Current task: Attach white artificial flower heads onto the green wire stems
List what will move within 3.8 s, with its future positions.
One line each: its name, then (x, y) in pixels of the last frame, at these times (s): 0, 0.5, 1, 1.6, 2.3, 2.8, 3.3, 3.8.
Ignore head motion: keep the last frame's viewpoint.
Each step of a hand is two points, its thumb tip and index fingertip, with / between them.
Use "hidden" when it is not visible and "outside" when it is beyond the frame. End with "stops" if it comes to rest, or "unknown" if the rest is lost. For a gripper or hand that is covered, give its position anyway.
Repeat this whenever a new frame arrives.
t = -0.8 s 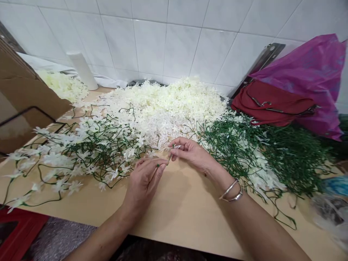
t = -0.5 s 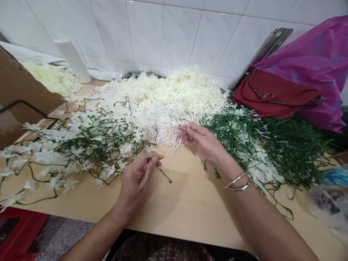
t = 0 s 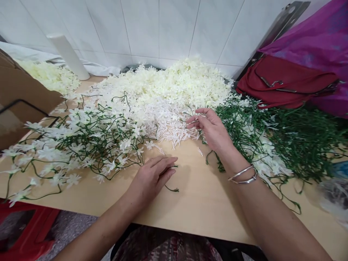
small white flower piece: hidden hidden hidden hidden (191, 116) (193, 117) (192, 118) (200, 118)
left hand: (173, 170)/(177, 161) (158, 156)/(164, 148) (180, 136)/(187, 128) (175, 116)/(178, 118) (192, 114)/(190, 117) (195, 117)/(193, 119) (192, 119)/(188, 112) (189, 131)/(190, 130)
right hand: (197, 115)/(196, 113) (195, 117)/(197, 116) (212, 108)/(213, 106) (201, 115)/(203, 114) (193, 119)/(196, 114) (194, 118)/(200, 111) (195, 119)/(191, 119) (202, 115)/(203, 116)

